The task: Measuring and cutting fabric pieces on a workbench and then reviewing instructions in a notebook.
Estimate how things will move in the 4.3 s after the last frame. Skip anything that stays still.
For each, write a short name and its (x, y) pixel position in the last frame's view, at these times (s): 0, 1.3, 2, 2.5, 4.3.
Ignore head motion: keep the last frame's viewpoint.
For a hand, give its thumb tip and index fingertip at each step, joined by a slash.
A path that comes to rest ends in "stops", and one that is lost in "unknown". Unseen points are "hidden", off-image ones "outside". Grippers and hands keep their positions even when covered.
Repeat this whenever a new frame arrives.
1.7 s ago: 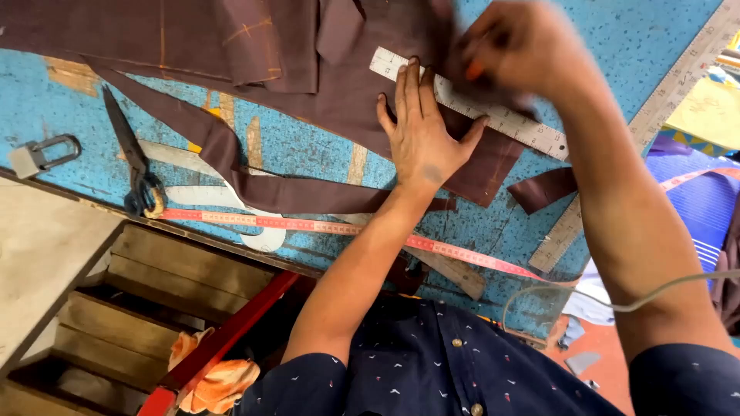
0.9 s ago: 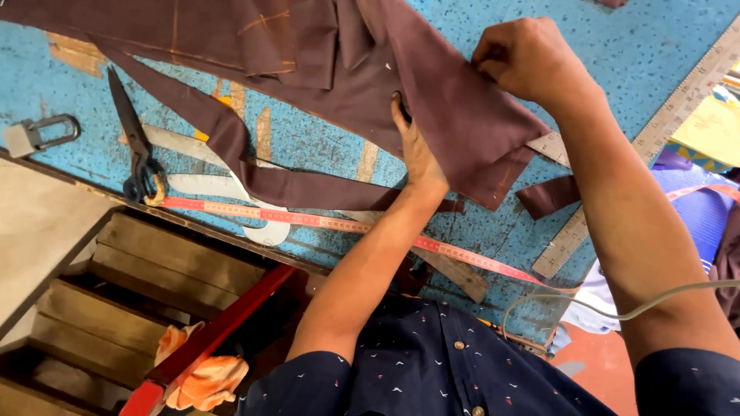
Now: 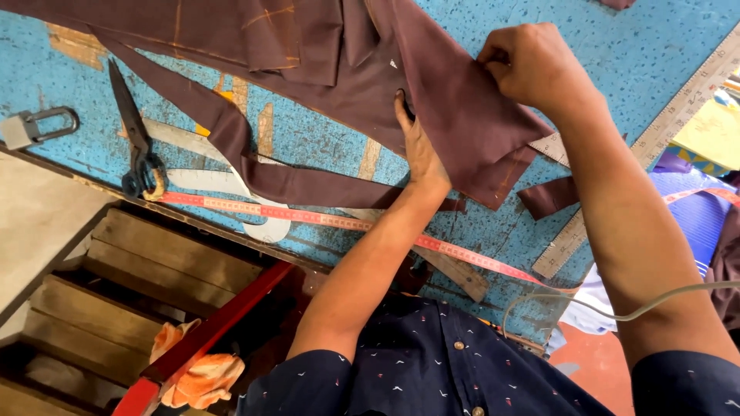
short steel ruler: (549, 147) (545, 149) (487, 215) (494, 177) (310, 176)
large brown trouser panel: (439, 110) (443, 109) (405, 128) (442, 89) (434, 70)
left hand: (462, 120)/(457, 98) (438, 113)/(458, 111) (359, 149)/(381, 147) (518, 38)/outside outside
right hand: (506, 67)/(485, 69) (546, 161)/(566, 142) (484, 233)/(501, 227) (520, 221)/(530, 231) (544, 199)/(523, 188)

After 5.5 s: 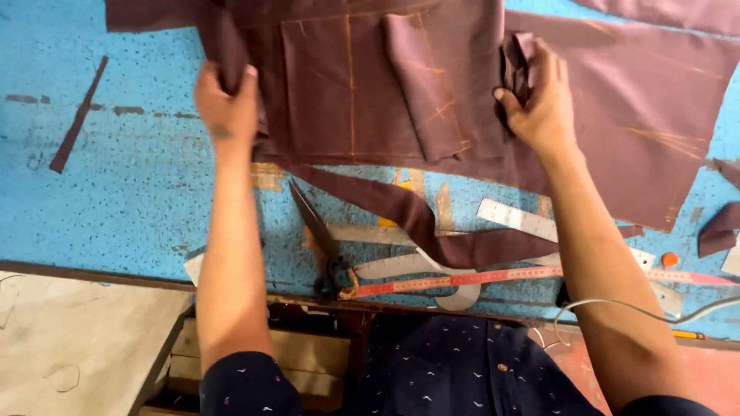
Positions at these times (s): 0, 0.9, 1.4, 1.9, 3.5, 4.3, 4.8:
large brown trouser panel: (619, 121) (619, 121) (619, 121) (619, 121) (619, 121) (619, 121) (441, 102)
brown trouser panel with orange chalk lines: (382, 87) (382, 87) (396, 91) (380, 84) (440, 110) (478, 122) (597, 75)
long wide brown fabric remnant: (191, 23) outside hidden hidden hidden hidden outside
crumpled brown fabric offcut: (520, 64) (510, 236) stops
left hand: (248, 69)/(232, 59) outside unknown
right hand: (502, 94)/(537, 42) (554, 156)/(561, 130) (432, 135)/(465, 85) (483, 101)/(488, 93) (688, 161)/(667, 155) (591, 142)/(602, 119) unknown

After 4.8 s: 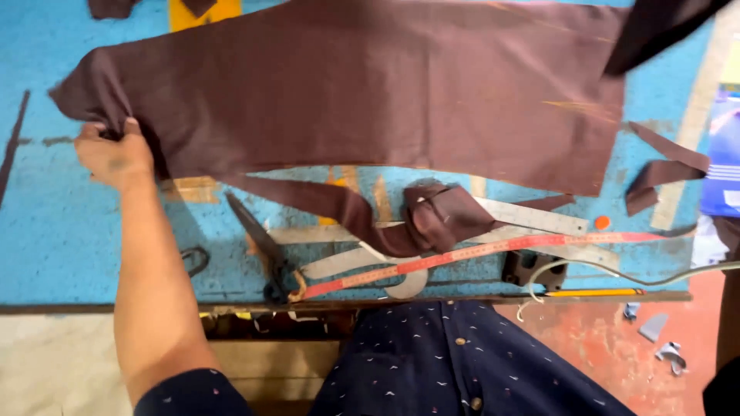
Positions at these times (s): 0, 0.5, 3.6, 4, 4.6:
large brown trouser panel: (370, 92) (472, 92) (524, 75) stops
brown trouser panel with orange chalk lines: (504, 49) outside hidden hidden hidden
long wide brown fabric remnant: (150, 7) (150, 7) hidden (193, 88) (202, 148)
left hand: (128, 114)/(108, 127) (488, 117)/(470, 94) unknown

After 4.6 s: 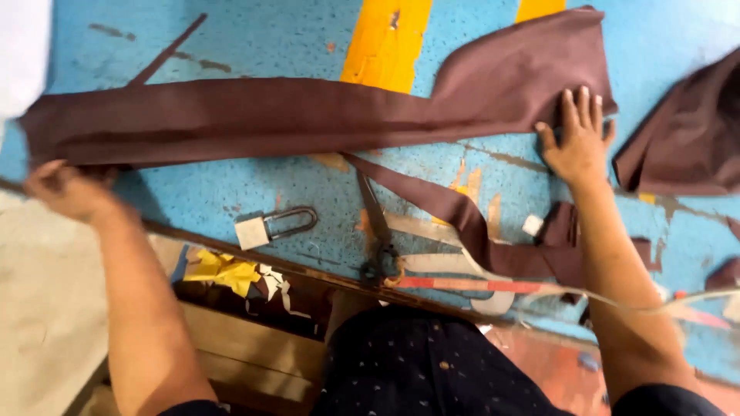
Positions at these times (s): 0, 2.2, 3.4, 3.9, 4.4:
long wide brown fabric remnant: (335, 116) (423, 116) (481, 109) (484, 106) (524, 84)
left hand: (69, 167)/(55, 164) outside/(447, 19) (551, 165)/(564, 133) (371, 165)/(379, 142) outside
right hand: (542, 122)/(569, 89) (513, 165)/(523, 142) (510, 189)/(528, 166) (572, 170)/(565, 157) (693, 99)/(692, 107)

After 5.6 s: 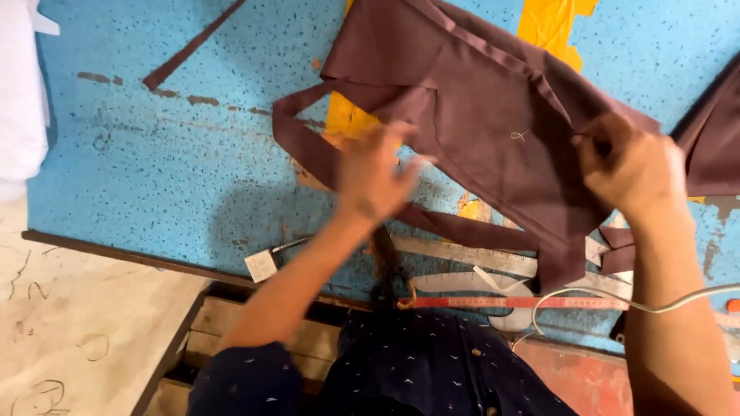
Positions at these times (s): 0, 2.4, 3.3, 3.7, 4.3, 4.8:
long wide brown fabric remnant: (486, 116) (406, 145) (379, 181) (379, 157) (446, 3) (448, 65)
left hand: (431, 154)/(414, 132) (276, 136)/(272, 129) (292, 159)/(277, 164) (290, 128)/(275, 127) (260, 15)/(252, 20) (304, 63)/(311, 50)

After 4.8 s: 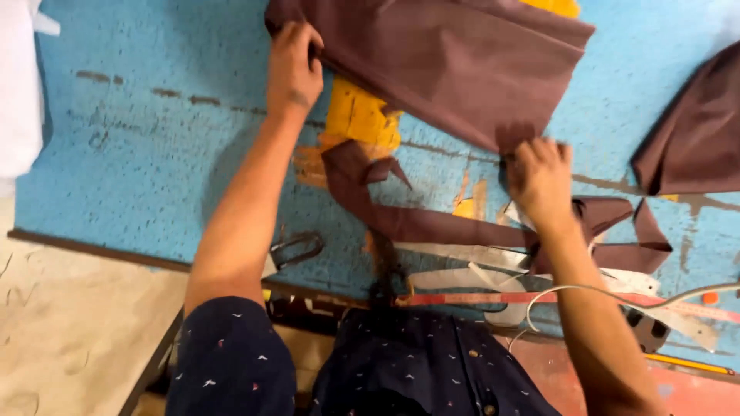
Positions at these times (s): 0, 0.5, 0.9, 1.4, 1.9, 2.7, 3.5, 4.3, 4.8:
long wide brown fabric remnant: (445, 64) (422, 105) (423, 105) (414, 100) (410, 101) (408, 105) (419, 100) (433, 111) (430, 117)
left hand: (307, 60)/(315, 47) (290, 82)/(284, 76) (277, 78)/(283, 73) (277, 79)/(284, 72) (278, 80)/(284, 75) (277, 82)/(284, 76) (324, 69)/(319, 46) (422, 70)/(416, 50) (393, 86)/(387, 78)
right hand: (517, 165)/(520, 165) (475, 201)/(479, 197) (465, 203)/(478, 194) (505, 104)/(517, 92) (482, 85)/(499, 79) (496, 77)/(493, 74) (501, 85)/(496, 83) (517, 91)/(498, 93) (491, 111)/(484, 120)

